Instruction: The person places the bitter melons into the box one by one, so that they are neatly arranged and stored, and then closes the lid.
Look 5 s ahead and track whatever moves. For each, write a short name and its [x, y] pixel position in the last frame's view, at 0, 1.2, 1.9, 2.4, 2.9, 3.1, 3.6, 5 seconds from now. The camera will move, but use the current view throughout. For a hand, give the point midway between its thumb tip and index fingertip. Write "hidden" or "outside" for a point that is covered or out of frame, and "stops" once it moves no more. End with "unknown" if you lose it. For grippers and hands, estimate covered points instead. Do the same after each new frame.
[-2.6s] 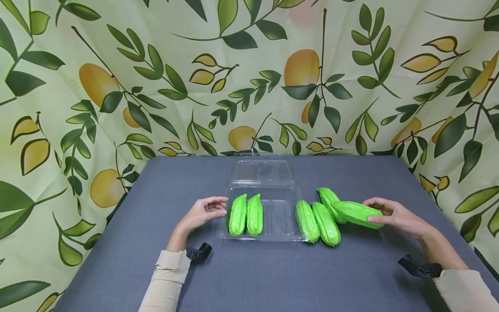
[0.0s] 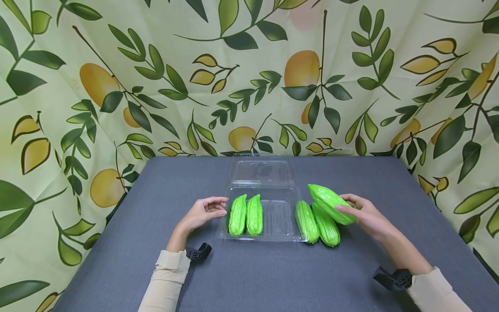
green bitter melon: [331, 204] [313, 206] [303, 203] [296, 203] [286, 205] [282, 206] [274, 210] [270, 214]
right hand: [340, 204] [321, 205] [310, 202] [300, 202] [289, 203] [285, 204] [276, 208] [273, 214]

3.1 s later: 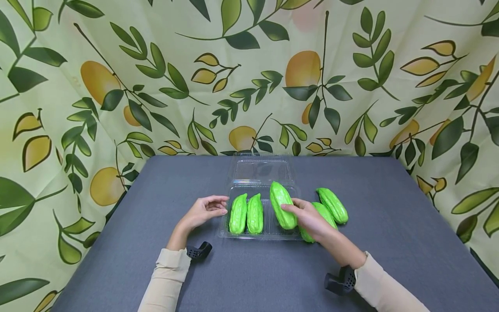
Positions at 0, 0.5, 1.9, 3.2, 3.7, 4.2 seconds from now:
green bitter melon: [282, 205] [275, 209] [271, 213] stops
right hand: [286, 204] [277, 207] [273, 214] [282, 214] [293, 206] [327, 201]

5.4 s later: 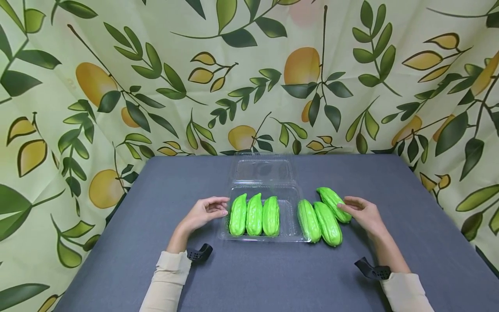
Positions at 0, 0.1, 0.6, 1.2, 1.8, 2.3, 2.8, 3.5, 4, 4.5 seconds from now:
green bitter melon: [334, 204] [334, 204] [333, 204] [335, 202] [334, 197] [327, 196] [317, 198] [299, 205] [292, 206] [287, 212]
right hand: [346, 201] [346, 202] [344, 204] [344, 202] [344, 196] [336, 195] [327, 199] [309, 207] [300, 208] [293, 212]

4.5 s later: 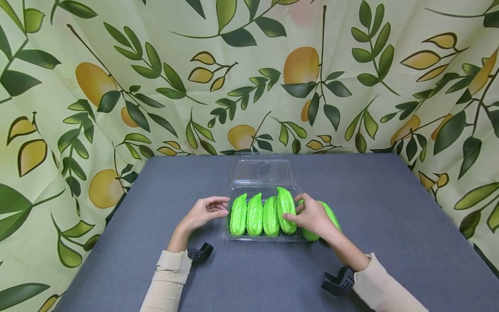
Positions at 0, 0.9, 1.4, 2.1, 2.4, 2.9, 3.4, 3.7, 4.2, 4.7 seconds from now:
right hand: [292, 211] [303, 208] [319, 206] [341, 209] [340, 211] [336, 215] [334, 215] [333, 216] [334, 216] [337, 213]

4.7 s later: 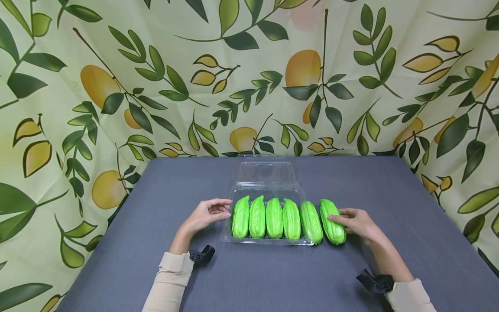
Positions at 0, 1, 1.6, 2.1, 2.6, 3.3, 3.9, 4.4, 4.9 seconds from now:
green bitter melon: [333, 222] [331, 216] [324, 215] [315, 213] [308, 210] [295, 209] [286, 209] [279, 209] [272, 210]
right hand: [338, 215] [337, 210] [331, 208] [323, 205] [313, 203] [302, 201] [292, 201] [285, 202] [277, 203]

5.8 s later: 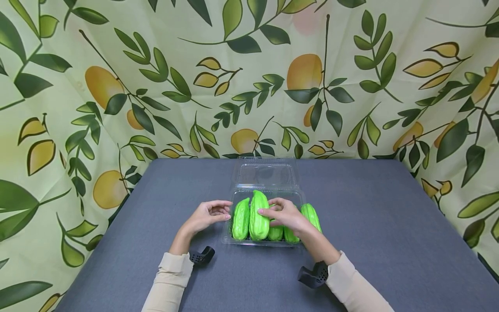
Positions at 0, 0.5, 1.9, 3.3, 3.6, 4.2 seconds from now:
green bitter melon: [260, 214] [254, 216] [246, 215] stops
right hand: [264, 209] [258, 210] [251, 209] [262, 212] [267, 212] [276, 214]

